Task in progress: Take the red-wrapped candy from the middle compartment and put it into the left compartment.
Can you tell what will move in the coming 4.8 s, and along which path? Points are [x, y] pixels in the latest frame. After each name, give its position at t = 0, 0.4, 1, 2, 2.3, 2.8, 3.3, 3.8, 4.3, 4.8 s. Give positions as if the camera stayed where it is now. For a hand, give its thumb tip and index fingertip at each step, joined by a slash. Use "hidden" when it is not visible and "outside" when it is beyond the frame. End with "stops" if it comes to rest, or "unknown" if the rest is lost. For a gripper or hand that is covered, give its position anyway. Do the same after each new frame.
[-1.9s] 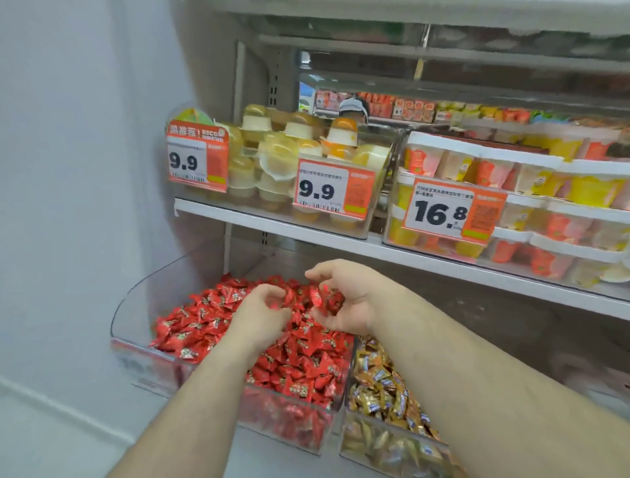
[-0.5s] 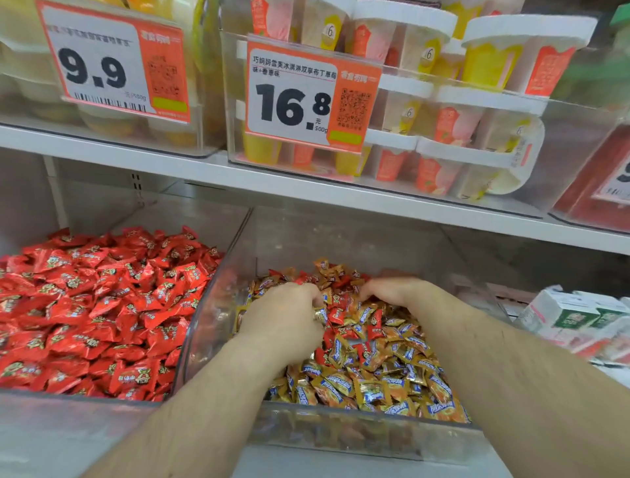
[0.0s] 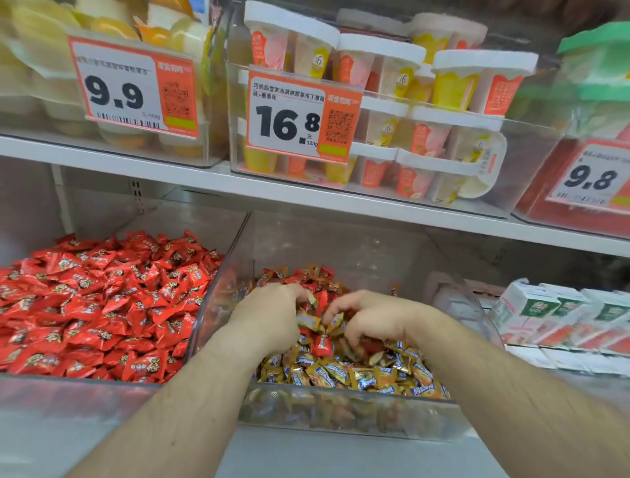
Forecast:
handful of red-wrapped candies: hidden hidden hidden hidden hidden hidden [300, 294] [271, 289] [120, 265] hidden
handful of red-wrapped candies: hidden hidden [399, 356] hidden hidden hidden [341, 299] [334, 289] [151, 246] hidden
left hand: [279, 322]/[309, 293] [304, 341]/[330, 316] [295, 313]/[320, 319] [288, 327]/[295, 320] [295, 320]/[314, 322] [319, 336]/[318, 331] [308, 294]/[306, 287] [273, 276]/[295, 266] [111, 275]/[126, 252] [173, 285]/[189, 237]
right hand: [354, 344]/[324, 329] [394, 379]/[380, 376] [409, 367]/[370, 342] [413, 321]/[405, 301] [376, 383]/[382, 364] [393, 306]/[407, 323] [350, 304]/[348, 298] [331, 295]/[339, 306] [149, 250]/[146, 249] [188, 277]/[183, 246]

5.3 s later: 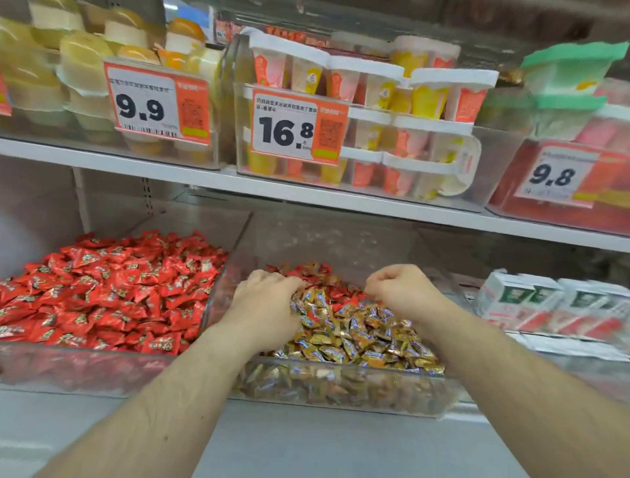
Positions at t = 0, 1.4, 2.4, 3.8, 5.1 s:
handful of red-wrapped candies: hidden hidden [320, 330] [318, 329] [175, 262]
handful of red-wrapped candies: hidden hidden [360, 317] [377, 297] [286, 280]
left hand: [296, 308]/[307, 273] [303, 312]/[334, 308] [310, 337]/[321, 327] [318, 347]/[320, 315] [176, 268]/[190, 248]
right hand: [367, 289]/[365, 291] [381, 271]/[360, 327] [343, 326]/[358, 308] [357, 279]/[362, 284] [265, 277]/[253, 265]

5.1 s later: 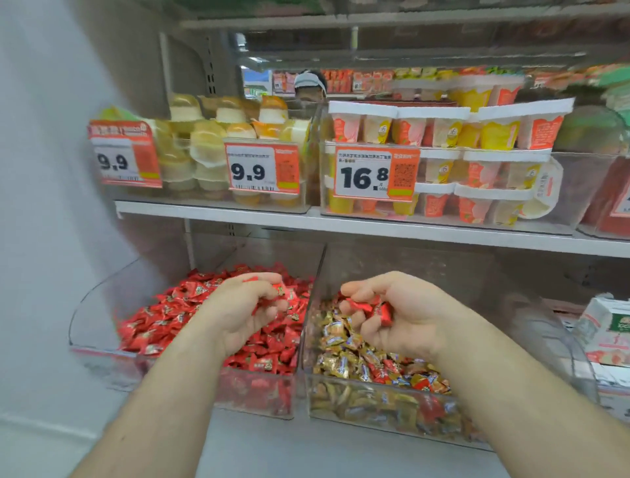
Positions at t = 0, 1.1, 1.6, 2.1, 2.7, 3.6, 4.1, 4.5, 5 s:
handful of red-wrapped candies: hidden hidden hidden hidden [483, 337] hidden hidden [472, 359] [445, 336]
left hand: [274, 298]/[284, 281] [214, 328]/[207, 289] [285, 296]/[294, 262] [382, 373]/[394, 355] [363, 339]/[396, 343] [386, 313]/[398, 318] [396, 366]/[403, 360] unknown

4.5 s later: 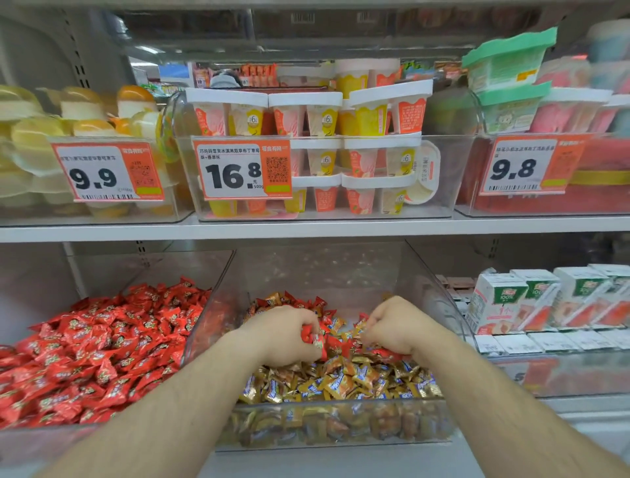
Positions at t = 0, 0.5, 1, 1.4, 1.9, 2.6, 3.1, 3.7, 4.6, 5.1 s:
handful of red-wrapped candies: [298, 331] [296, 335] [283, 320] [131, 319] hidden hidden hidden hidden hidden hidden
handful of red-wrapped candies: [384, 351] [354, 334] [324, 316] [165, 288] [148, 315] hidden hidden hidden hidden hidden
right hand: [364, 339]/[367, 335] [328, 342]/[337, 336] [322, 331]/[331, 327] [161, 300]/[174, 291] [146, 328]/[143, 304] [365, 309]/[354, 316] [256, 317]/[274, 323] [329, 380]/[312, 366] [384, 379]/[366, 351] [365, 375]/[355, 375]

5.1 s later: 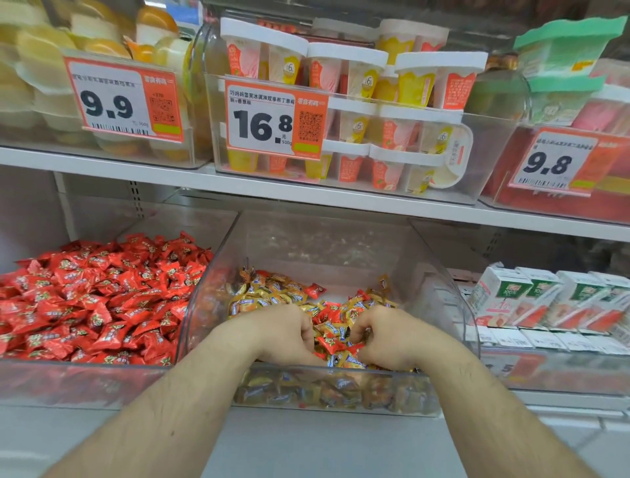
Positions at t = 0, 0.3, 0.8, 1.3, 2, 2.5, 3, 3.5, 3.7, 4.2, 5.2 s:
handful of red-wrapped candies: hidden [302, 345] [297, 325] [292, 306] [292, 302] [177, 241] [126, 272] hidden hidden hidden hidden
handful of red-wrapped candies: hidden [359, 350] [398, 308] [394, 305] [389, 301] [318, 305] [164, 259] hidden hidden hidden hidden
left hand: [327, 368]/[310, 355] [314, 356]/[299, 346] [349, 349]/[329, 336] [303, 324]/[297, 308] [301, 304]/[290, 298] [171, 217]/[186, 237] [131, 276]/[126, 255] [205, 272]/[214, 226] [277, 300]/[288, 260] [271, 307]/[281, 272] [274, 301]/[298, 284]
right hand: [362, 350]/[352, 349] [368, 356]/[363, 351] [385, 291]/[396, 298] [391, 322]/[386, 318] [371, 288]/[369, 283] [296, 282]/[301, 292] [142, 223]/[156, 233] [255, 237]/[244, 245] [330, 252]/[320, 260] [331, 276]/[330, 279] [323, 341]/[317, 334]

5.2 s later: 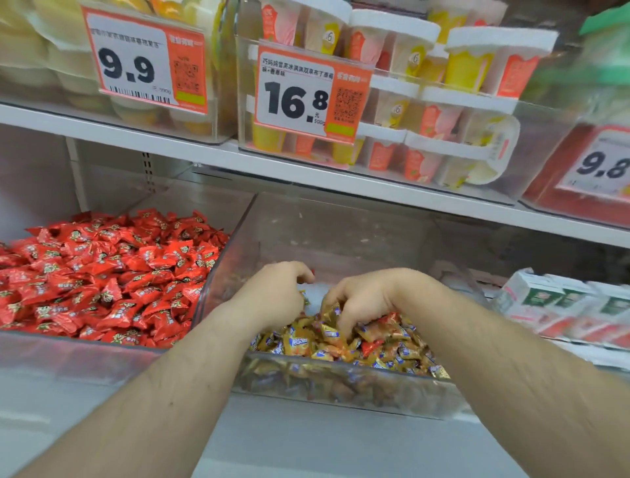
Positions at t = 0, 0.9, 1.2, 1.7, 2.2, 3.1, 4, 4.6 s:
handful of red-wrapped candies: hidden hidden hidden hidden hidden hidden [348, 275] [135, 250]
handful of red-wrapped candies: hidden hidden hidden hidden [384, 326] hidden [412, 287] [265, 256]
left hand: [288, 290]/[313, 274] [400, 342]/[374, 327] [363, 313]/[370, 313] [326, 281]/[334, 298] [318, 287]/[319, 291] [312, 276]/[310, 271] [343, 271]/[336, 255] [160, 250]/[127, 232]
right hand: [337, 336]/[330, 327] [448, 327]/[429, 317] [428, 350]/[403, 328] [440, 320]/[401, 294] [402, 332]/[374, 315] [406, 327]/[398, 325] [401, 264]/[392, 265] [239, 218]/[231, 233]

